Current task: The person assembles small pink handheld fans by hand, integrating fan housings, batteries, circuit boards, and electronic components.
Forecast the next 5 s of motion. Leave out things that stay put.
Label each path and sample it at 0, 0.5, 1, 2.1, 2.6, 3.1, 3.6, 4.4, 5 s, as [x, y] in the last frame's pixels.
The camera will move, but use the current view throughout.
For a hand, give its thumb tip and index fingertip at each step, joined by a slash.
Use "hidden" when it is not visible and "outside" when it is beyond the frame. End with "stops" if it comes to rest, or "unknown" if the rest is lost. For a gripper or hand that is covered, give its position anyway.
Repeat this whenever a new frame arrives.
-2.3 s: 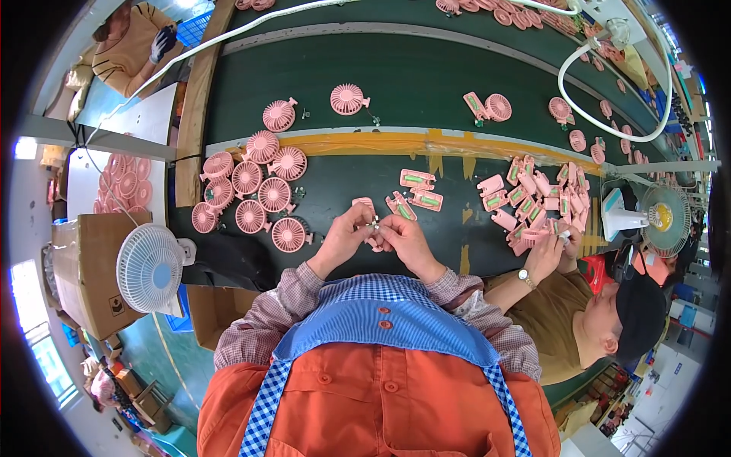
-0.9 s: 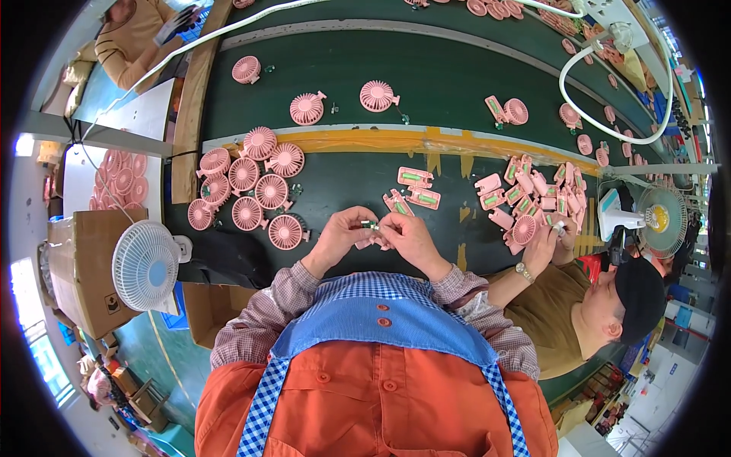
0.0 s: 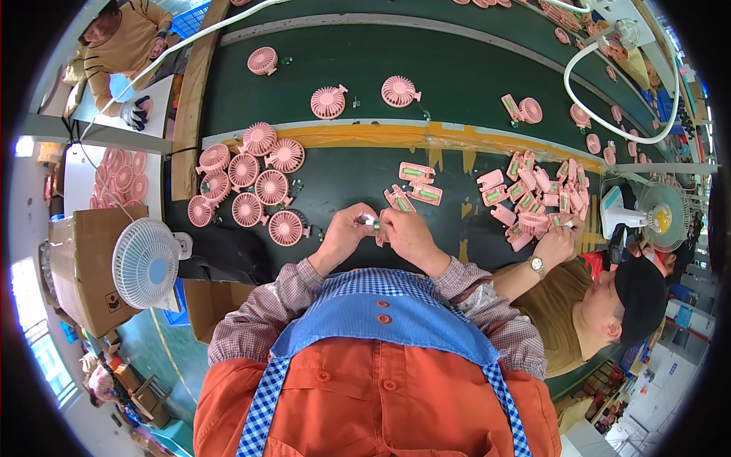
pink fan head with circuit board: [364, 215] [368, 210] [361, 156] [334, 87] [367, 81] stops
pink fan head with circuit board: [263, 61] [263, 61] [263, 61] [263, 61] [263, 61] outside [357, 58] [381, 215] [386, 218]
pink handle shell with battery: [382, 236] [383, 234] [374, 142] [331, 80] [370, 70] stops
pink handle shell with battery: [400, 200] [400, 200] [400, 200] [393, 203] [401, 218] [399, 212] [400, 184] [412, 203] [417, 200]
left hand: [376, 227]/[376, 223] [374, 225]/[374, 222] [350, 151]/[354, 146] [307, 100]/[305, 104] [344, 61]/[345, 54] [345, 64]/[348, 59] [342, 109]/[345, 101] [384, 197]/[388, 195] [387, 202]/[389, 202]
right hand: [382, 225]/[385, 228] [382, 223]/[385, 230] [434, 206]/[434, 204] [395, 206]/[391, 210] [399, 219]/[390, 217] [399, 219]/[393, 221] [399, 192]/[394, 198] [399, 203]/[402, 208] [403, 204]/[407, 210]

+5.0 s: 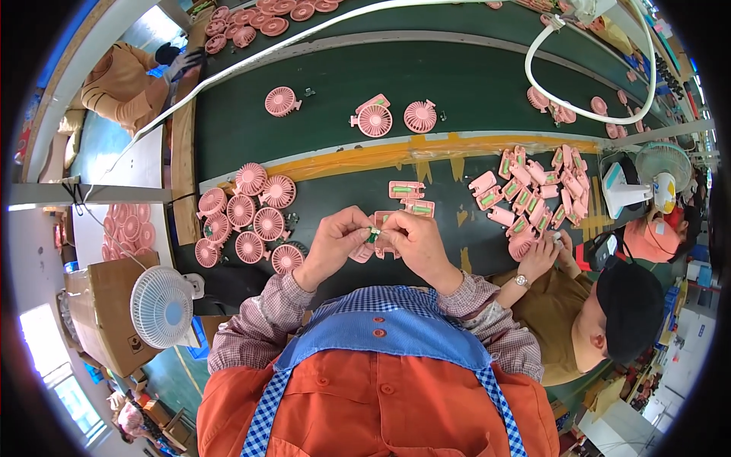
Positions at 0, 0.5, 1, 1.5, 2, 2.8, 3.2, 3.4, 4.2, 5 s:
pink fan head with circuit board: [362, 251] [363, 244] [367, 229] [348, 143] [339, 110] [469, 102] stops
pink fan head with circuit board: [280, 101] [280, 101] [280, 101] [280, 101] [280, 101] [280, 101] [353, 80] [381, 125] [386, 214] [399, 218]
pink handle shell with battery: [384, 234] [385, 228] [380, 224] [345, 134] [313, 111] [337, 91] stops
pink handle shell with battery: [418, 208] [418, 208] [418, 208] [418, 208] [418, 206] [410, 213] [412, 202] [415, 192] [407, 217] [414, 219]
left hand: [370, 230]/[372, 231] [370, 233]/[368, 234] [363, 230]/[363, 229] [325, 154]/[327, 154] [298, 120]/[301, 119] [364, 88]/[364, 87] [362, 96]/[367, 91] [373, 123]/[377, 115] [384, 204]/[384, 200] [387, 215]/[385, 211]
right hand: [384, 231]/[389, 236] [380, 234]/[388, 235] [371, 230]/[374, 232] [410, 220]/[406, 210] [405, 220]/[404, 217] [406, 221]/[404, 222] [409, 211]/[403, 208] [410, 201]/[405, 195] [403, 209]/[397, 210] [402, 212]/[404, 216]

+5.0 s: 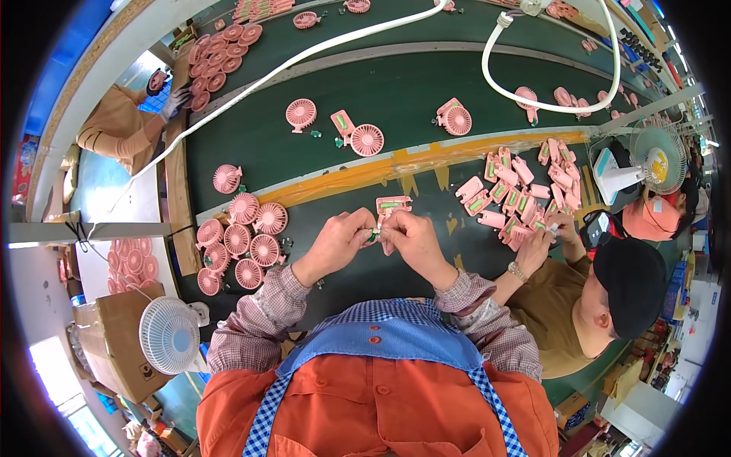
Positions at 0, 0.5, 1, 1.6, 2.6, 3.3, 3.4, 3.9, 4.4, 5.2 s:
pink fan head with circuit board: [365, 240] [360, 211] [356, 194] [306, 147] [427, 99] stops
pink fan head with circuit board: [300, 112] [300, 112] [300, 112] [300, 112] [361, 131] [363, 205] [361, 214] [374, 220] [385, 213] [340, 159]
pink handle shell with battery: [386, 238] [388, 232] [364, 180] [295, 132] [400, 87] stops
pink handle shell with battery: [468, 189] [468, 189] [468, 189] [465, 182] [400, 196] [390, 222] [389, 226] [389, 227] [395, 229] [343, 150]
left hand: [370, 234]/[368, 230] [365, 234]/[365, 230] [334, 195]/[337, 196] [278, 147]/[279, 146] [355, 152]/[357, 148] [374, 212]/[378, 210] [375, 215]/[378, 213] [374, 218]/[377, 214] [377, 223]/[381, 219] [311, 176]/[313, 175]
right hand: [385, 230]/[387, 233] [374, 230]/[379, 234] [435, 196]/[437, 190] [452, 188]/[451, 187] [400, 200]/[395, 203] [389, 216]/[390, 223] [389, 217]/[390, 223] [390, 218]/[390, 220] [393, 223]/[395, 225] [388, 219]/[387, 215]

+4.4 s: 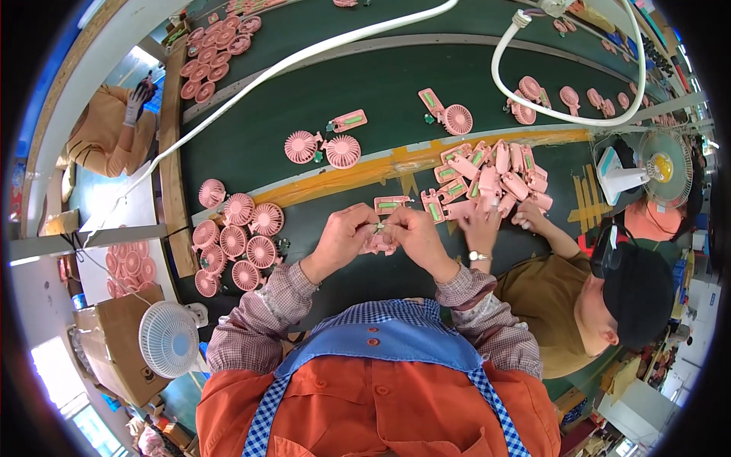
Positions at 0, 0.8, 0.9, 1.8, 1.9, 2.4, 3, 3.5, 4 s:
pink fan head with circuit board: [369, 243] [324, 176] [311, 148] [277, 114] [283, 113] stops
pink fan head with circuit board: [284, 285] [284, 285] [284, 285] [284, 285] [284, 285] [284, 285] [284, 285] [287, 283] [335, 286]
pink handle shell with battery: [386, 242] [331, 158] [315, 133] [266, 134] [280, 136] stops
pink handle shell with battery: [432, 206] [432, 206] [432, 206] [432, 206] [432, 206] [405, 232] [369, 267] [352, 272] [341, 275]
left hand: [371, 228]/[374, 225] [303, 177]/[306, 177] [285, 155]/[287, 153] [257, 156]/[257, 153] [266, 163]/[263, 159] [262, 257]/[261, 250] [315, 283]/[316, 273] [322, 274]/[320, 270] [335, 268]/[334, 264]
right hand: [386, 228]/[389, 230] [383, 221]/[382, 217] [386, 225]/[386, 222] [393, 249]/[393, 247] [402, 239]/[402, 238] [437, 197]/[435, 193] [380, 255]/[378, 258] [367, 257]/[363, 262] [353, 267]/[349, 262]

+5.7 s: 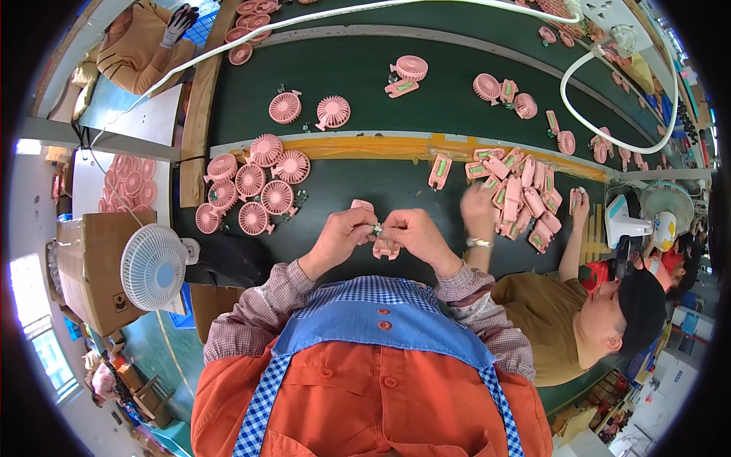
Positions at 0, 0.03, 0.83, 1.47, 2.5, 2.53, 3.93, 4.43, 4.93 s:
pink fan head with circuit board: [362, 208] [361, 208] [374, 239] [336, 180] [417, 73] stops
pink fan head with circuit board: [284, 107] [284, 107] [284, 107] [284, 107] [340, 98] [341, 100] [274, 194] [283, 197] [297, 200]
pink handle shell with battery: [386, 246] [386, 246] [389, 244] [340, 156] [395, 65] stops
pink handle shell with battery: [440, 171] [440, 171] [440, 171] [440, 171] [440, 171] [440, 171] [410, 196] stops
left hand: [369, 229]/[373, 228] [369, 229]/[373, 228] [369, 233]/[375, 231] [297, 167]/[299, 168] [345, 97]/[349, 96] [344, 99]/[347, 98] [303, 208]/[304, 193] [308, 211]/[310, 197] [320, 217]/[321, 206]
right hand: [383, 232]/[386, 237] [382, 232]/[385, 236] [381, 233]/[383, 237] [367, 238]/[368, 237] [421, 203]/[423, 186] [422, 203]/[425, 186] [409, 213]/[408, 208] [406, 215]/[402, 209] [415, 209]/[412, 204]

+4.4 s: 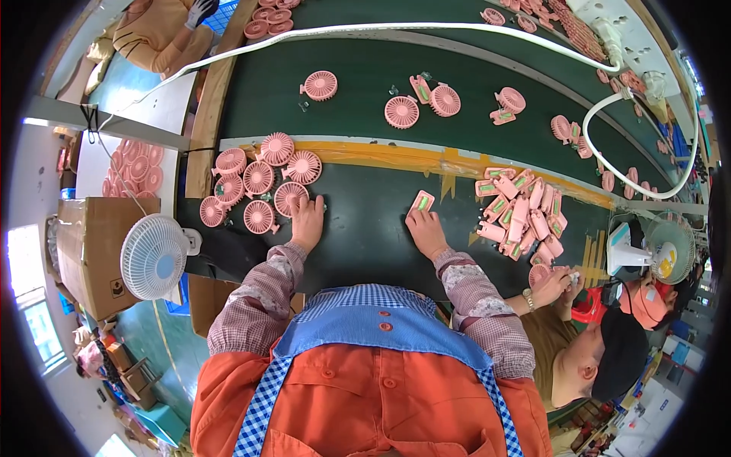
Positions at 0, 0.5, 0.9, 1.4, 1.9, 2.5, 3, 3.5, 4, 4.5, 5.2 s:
pink fan head with circuit board: [291, 199] [306, 205] [327, 212] [356, 225] [361, 230] [363, 235] [370, 232] [372, 219] [372, 216] [378, 217] [396, 231]
pink handle shell with battery: [420, 206] [420, 207] [418, 214] [405, 217] [397, 220] [386, 229] [386, 232] [387, 231] [401, 217] [388, 230] [390, 243]
left hand: [315, 214]/[318, 200] [327, 222]/[329, 211] [340, 226]/[343, 213] [354, 230]/[355, 217] [362, 233]/[366, 218] [371, 233]/[371, 225] [374, 236]/[377, 225] [375, 233]/[378, 229] [376, 234]/[378, 229] [380, 233]/[381, 228] [379, 236]/[384, 232]
right hand: [414, 227]/[409, 220] [423, 223]/[421, 217] [415, 219]/[415, 215] [409, 212]/[408, 211] [403, 214]/[396, 217] [385, 230]/[382, 233] [386, 231]/[383, 230] [386, 232]/[385, 232] [388, 231]/[388, 231] [387, 232]/[389, 232] [383, 242]/[387, 242]

